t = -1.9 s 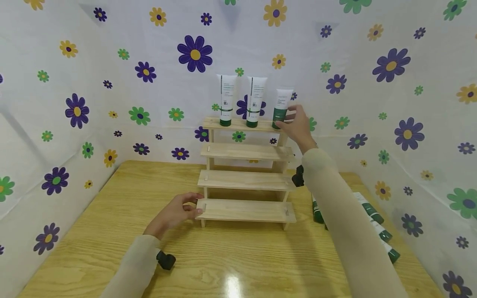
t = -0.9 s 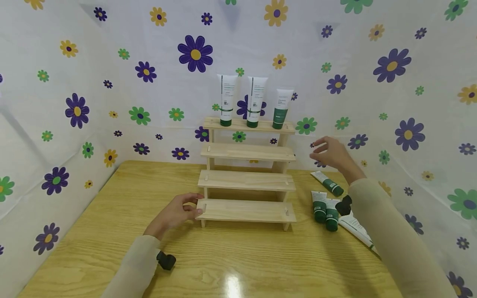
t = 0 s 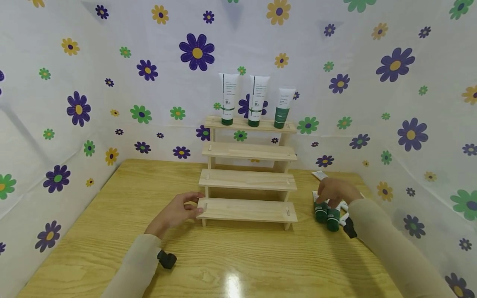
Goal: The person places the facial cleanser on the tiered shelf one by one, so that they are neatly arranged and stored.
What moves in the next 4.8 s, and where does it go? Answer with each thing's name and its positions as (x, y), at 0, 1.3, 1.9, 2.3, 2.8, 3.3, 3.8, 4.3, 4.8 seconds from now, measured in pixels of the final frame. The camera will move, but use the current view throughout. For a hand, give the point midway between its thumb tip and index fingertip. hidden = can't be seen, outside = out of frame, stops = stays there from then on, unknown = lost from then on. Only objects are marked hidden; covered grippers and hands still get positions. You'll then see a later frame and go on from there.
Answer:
short white and green cleanser tube: (320, 209) (309, 201) (312, 195) (312, 181) (314, 168) (310, 154) (302, 144) (293, 139) (280, 135)
right hand: (317, 196) (307, 198) (309, 192) (311, 180) (313, 168) (309, 153) (302, 144) (294, 139) (282, 135)

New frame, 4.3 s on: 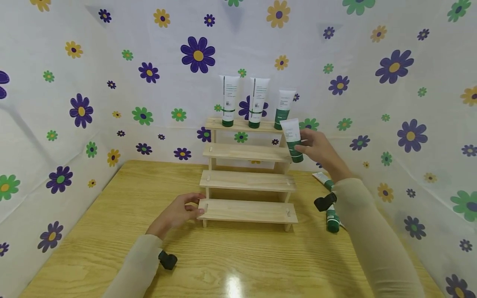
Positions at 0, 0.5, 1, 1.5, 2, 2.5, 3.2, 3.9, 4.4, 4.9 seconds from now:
short white and green cleanser tube: (293, 140) (280, 136) (270, 135) (254, 133) (246, 135) stops
right hand: (294, 140) (282, 136) (271, 135) (257, 133) (249, 134) (246, 134) (245, 134) (246, 133) (267, 133) (295, 150)

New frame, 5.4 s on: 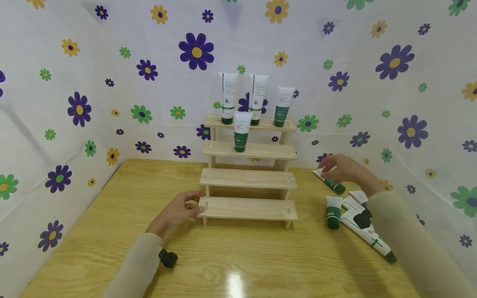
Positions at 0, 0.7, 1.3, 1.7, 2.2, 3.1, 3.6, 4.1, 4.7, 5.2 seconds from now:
short white and green cleanser tube: (333, 213) (333, 213) (328, 210) (328, 211) (329, 211) (323, 204) (321, 193) (323, 181) (320, 170) (314, 157)
right hand: (318, 172) (333, 202) (328, 205) (327, 208) (326, 208) (320, 203) (317, 191) (316, 178) (315, 165) (311, 151)

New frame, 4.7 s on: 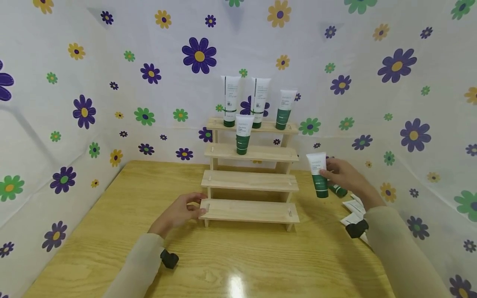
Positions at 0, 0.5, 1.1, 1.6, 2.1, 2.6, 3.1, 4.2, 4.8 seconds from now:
short white and green cleanser tube: (319, 175) (314, 160) (302, 146) (290, 140) (279, 139) (273, 138) (270, 136) stops
right hand: (317, 167) (313, 154) (303, 140) (292, 134) (283, 132) (276, 132) (274, 131) (271, 130) (275, 136)

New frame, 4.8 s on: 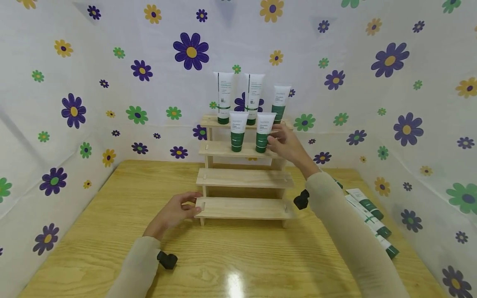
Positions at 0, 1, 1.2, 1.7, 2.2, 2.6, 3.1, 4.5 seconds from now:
short white and green cleanser tube: (325, 180) (325, 180) (325, 180) (322, 177) (319, 181) (314, 188) (311, 189) (309, 179)
right hand: (270, 132) (310, 155) (316, 166) (325, 179) (324, 182) (317, 188) (313, 189) (312, 181)

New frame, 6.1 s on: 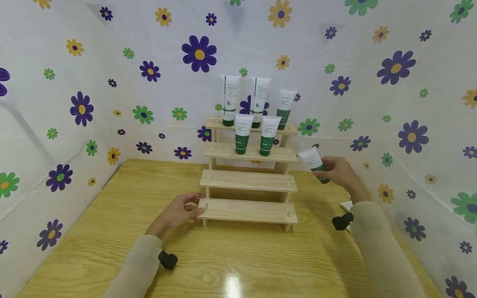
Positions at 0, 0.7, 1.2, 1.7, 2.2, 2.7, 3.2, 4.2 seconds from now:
short white and green cleanser tube: (315, 165) (308, 160) (302, 159) (292, 157) (280, 156) (269, 156) (258, 157) (236, 158)
right hand: (313, 167) (306, 163) (300, 162) (290, 161) (278, 159) (267, 158) (256, 159) (234, 160)

